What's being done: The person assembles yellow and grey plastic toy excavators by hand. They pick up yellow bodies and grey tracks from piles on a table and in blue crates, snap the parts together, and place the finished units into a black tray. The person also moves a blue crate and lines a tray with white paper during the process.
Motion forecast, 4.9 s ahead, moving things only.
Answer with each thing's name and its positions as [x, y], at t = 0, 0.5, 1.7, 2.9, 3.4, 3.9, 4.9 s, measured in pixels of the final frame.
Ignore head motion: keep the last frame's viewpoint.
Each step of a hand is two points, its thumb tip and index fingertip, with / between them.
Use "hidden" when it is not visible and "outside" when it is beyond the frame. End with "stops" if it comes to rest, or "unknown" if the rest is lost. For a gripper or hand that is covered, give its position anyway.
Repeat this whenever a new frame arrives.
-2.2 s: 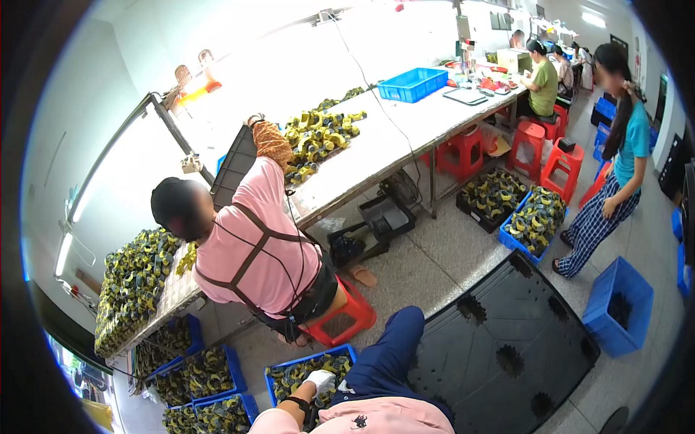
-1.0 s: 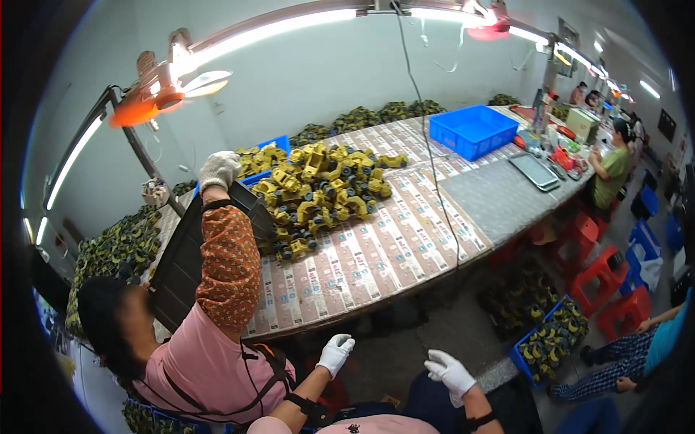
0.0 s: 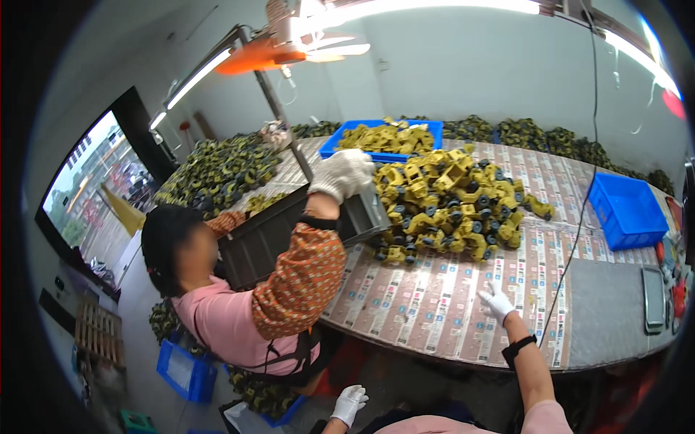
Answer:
yellow toy truck: hidden hidden hidden hidden [507, 246] [498, 258] [485, 290]
left hand: [362, 390]/[361, 387] [336, 432]/[339, 431] outside [401, 420]/[400, 421] [397, 430]/[395, 431] [397, 433]/[397, 433] outside
right hand: [479, 294]/[489, 282] [476, 270]/[483, 263] [517, 204]/[513, 203] [515, 212]/[507, 216] [516, 215]/[510, 217] [509, 225]/[506, 227] [498, 272]/[502, 266]

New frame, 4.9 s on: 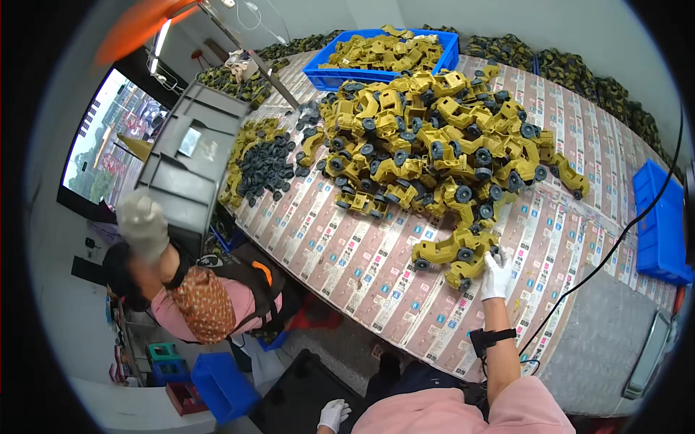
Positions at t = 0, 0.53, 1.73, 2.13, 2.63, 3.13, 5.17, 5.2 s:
yellow toy truck: [472, 264] [468, 265] [451, 282] [443, 294] [453, 295] [458, 267] [424, 303] [423, 303]
yellow toy truck: [442, 250] [417, 260] stops
left hand: [342, 403]/[344, 400] [339, 403]/[342, 400] [317, 421]/[319, 422] [306, 406]/[309, 408] [307, 404]/[310, 409] [324, 385]/[327, 383] [411, 308]/[408, 305] [412, 308]/[408, 306]
right hand: [488, 254]/[498, 245] [479, 270]/[498, 263] [447, 300]/[454, 284] [437, 318]/[445, 299] [447, 315]/[455, 297] [457, 276]/[464, 259] [448, 277]/[454, 265] [448, 279]/[454, 265]

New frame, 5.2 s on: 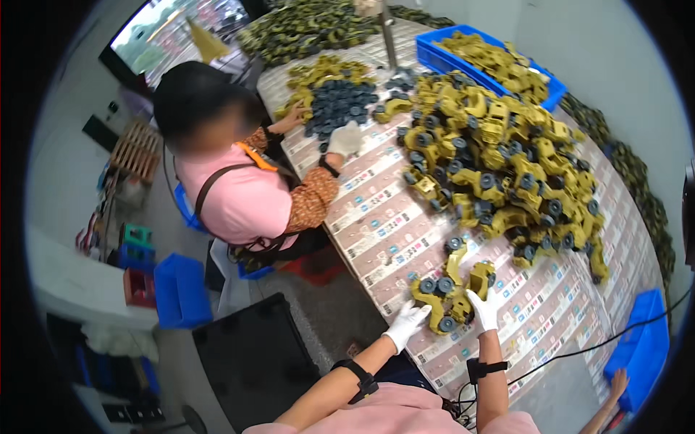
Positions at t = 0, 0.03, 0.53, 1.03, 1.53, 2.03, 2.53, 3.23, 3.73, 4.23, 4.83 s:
yellow toy truck: [431, 305] [430, 305] [431, 303] [455, 300] hidden hidden hidden hidden hidden hidden hidden
yellow toy truck: [477, 286] [476, 288] [475, 290] [486, 261] hidden hidden hidden hidden hidden hidden hidden
left hand: [428, 305]/[420, 301] [429, 306]/[419, 301] [425, 312]/[418, 307] [314, 309]/[321, 308] [282, 407]/[287, 408] [266, 374]/[268, 369] [273, 383]/[277, 380] [302, 402]/[306, 401] [291, 403]/[294, 401] [238, 364]/[242, 362] [209, 352]/[213, 353]
right hand: [468, 293]/[477, 284] [468, 294]/[477, 284] [473, 290]/[479, 278] [484, 269]/[492, 257] [344, 293]/[345, 282] [246, 310]/[248, 305] [231, 288]/[235, 286] [260, 281]/[265, 277] [280, 289]/[284, 287] [248, 266]/[252, 267] [221, 257]/[226, 256]

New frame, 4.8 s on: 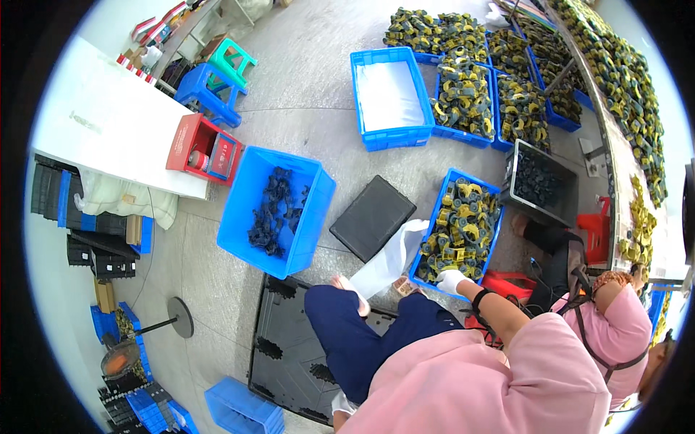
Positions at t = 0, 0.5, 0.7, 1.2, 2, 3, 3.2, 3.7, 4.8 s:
black plastic tray: [372, 218] [372, 218] [372, 218] [372, 218] [369, 231] [372, 214] [373, 211] [367, 210] [365, 204]
white foam sheet: [389, 261] [389, 261] [389, 261] [389, 261] [399, 234] [371, 240] [368, 246] [363, 250] [366, 258]
left hand: [348, 389]/[345, 384] [276, 300]/[278, 297] [278, 264]/[281, 261] [339, 239]/[334, 231] [345, 243]/[338, 248] [346, 228]/[349, 227] [343, 224]/[341, 221] [331, 230]/[335, 226] [354, 219]/[353, 225]
right hand: [438, 285]/[440, 282] [433, 281]/[435, 279] [397, 272]/[402, 269] [399, 288]/[416, 286] [372, 242]/[374, 241] [370, 252]/[375, 252] [386, 260]/[399, 261] [385, 242]/[390, 252] [365, 258]/[364, 255]

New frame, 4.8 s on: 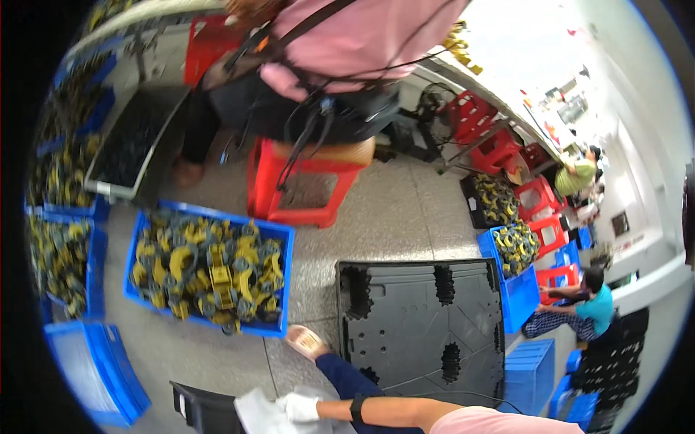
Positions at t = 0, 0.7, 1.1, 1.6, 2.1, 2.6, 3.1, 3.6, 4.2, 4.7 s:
black plastic tray: [212, 412] [421, 332] [498, 266] [504, 185] [484, 140] [487, 121] [508, 128] [494, 111] [489, 101] [483, 102]
white foam sheet: [282, 416] [504, 348] [563, 302] [572, 256] [529, 230] [542, 146] [497, 134] [496, 137] [485, 130] [478, 119]
left hand: [238, 427]/[247, 421] [297, 431]/[320, 421] [454, 284]/[449, 287] [469, 200]/[471, 196] [463, 136]/[448, 133] [485, 121]/[477, 119] [495, 116]/[472, 108] [486, 115]/[469, 111] [473, 98]/[457, 95] [476, 102]/[454, 100]
right hand: [283, 415]/[279, 414] [463, 407]/[456, 398] [550, 308]/[546, 306] [569, 221]/[568, 226] [515, 167]/[514, 180] [537, 118]/[531, 111] [521, 136]/[512, 121] [512, 124]/[504, 117] [527, 118]/[507, 97] [513, 76]/[504, 70]

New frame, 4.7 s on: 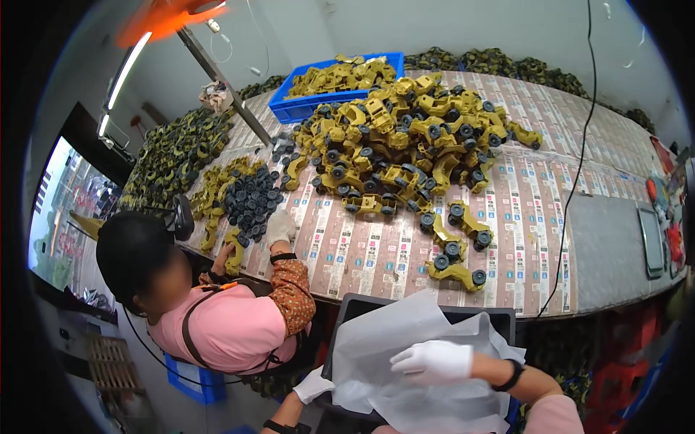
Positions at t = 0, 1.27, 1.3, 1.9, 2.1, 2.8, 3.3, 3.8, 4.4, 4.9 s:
black plastic tray: [424, 353] [424, 318] [428, 316] [435, 282] [443, 276] [448, 254] stops
white foam sheet: [418, 363] [459, 316] stops
yellow toy truck: [456, 273] [454, 351] [452, 347] [461, 301] [461, 301] [461, 301] [461, 301] [461, 301] hidden hidden
yellow toy truck: [442, 235] [429, 324] [426, 320] [433, 275] [433, 275] [433, 275] [433, 275] [433, 275] hidden hidden
yellow toy truck: [470, 225] [470, 225] [470, 225] [465, 210] [458, 211] [443, 234] [443, 234] hidden hidden hidden
bunch of yellow toy trucks: hidden hidden hidden hidden [426, 197] [439, 204] [441, 199] [452, 203] [453, 286] [461, 283]
left hand: [337, 388]/[340, 369] [356, 363]/[355, 343] [357, 360]/[356, 340] [359, 309]/[354, 298] [367, 294]/[351, 275] [423, 186]/[387, 180] [421, 179]/[401, 183] [423, 183]/[412, 180] [432, 296]/[419, 279] [395, 190]/[365, 199]
right hand: [413, 374]/[400, 363] [468, 341]/[458, 336] [461, 336]/[452, 331] [464, 228]/[472, 200] [462, 228]/[470, 211] [458, 192]/[455, 193] [460, 173]/[449, 186] [474, 185]/[463, 196] [489, 285]/[487, 276] [444, 165]/[453, 162]

